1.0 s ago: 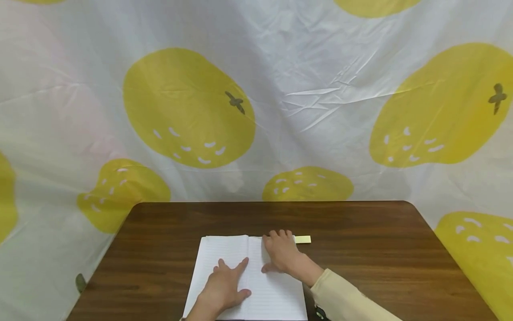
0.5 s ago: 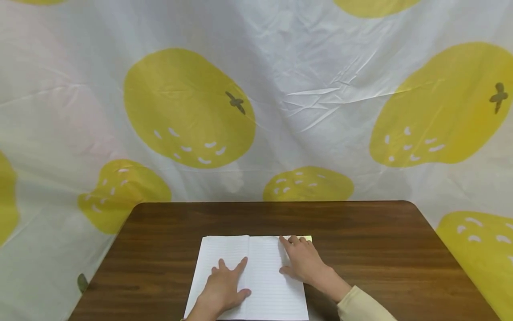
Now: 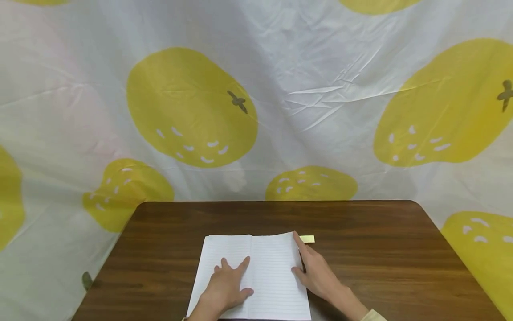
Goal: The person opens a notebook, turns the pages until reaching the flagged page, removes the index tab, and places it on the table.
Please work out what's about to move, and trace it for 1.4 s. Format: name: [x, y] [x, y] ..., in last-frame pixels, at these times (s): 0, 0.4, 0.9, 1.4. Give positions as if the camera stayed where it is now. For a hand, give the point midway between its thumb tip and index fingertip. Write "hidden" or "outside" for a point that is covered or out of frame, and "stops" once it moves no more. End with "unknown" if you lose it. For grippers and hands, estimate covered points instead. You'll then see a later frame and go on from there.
left hand: [254, 267] [254, 267] [252, 260] [251, 250]
right hand: [294, 245] [300, 261] [299, 267] [277, 264]

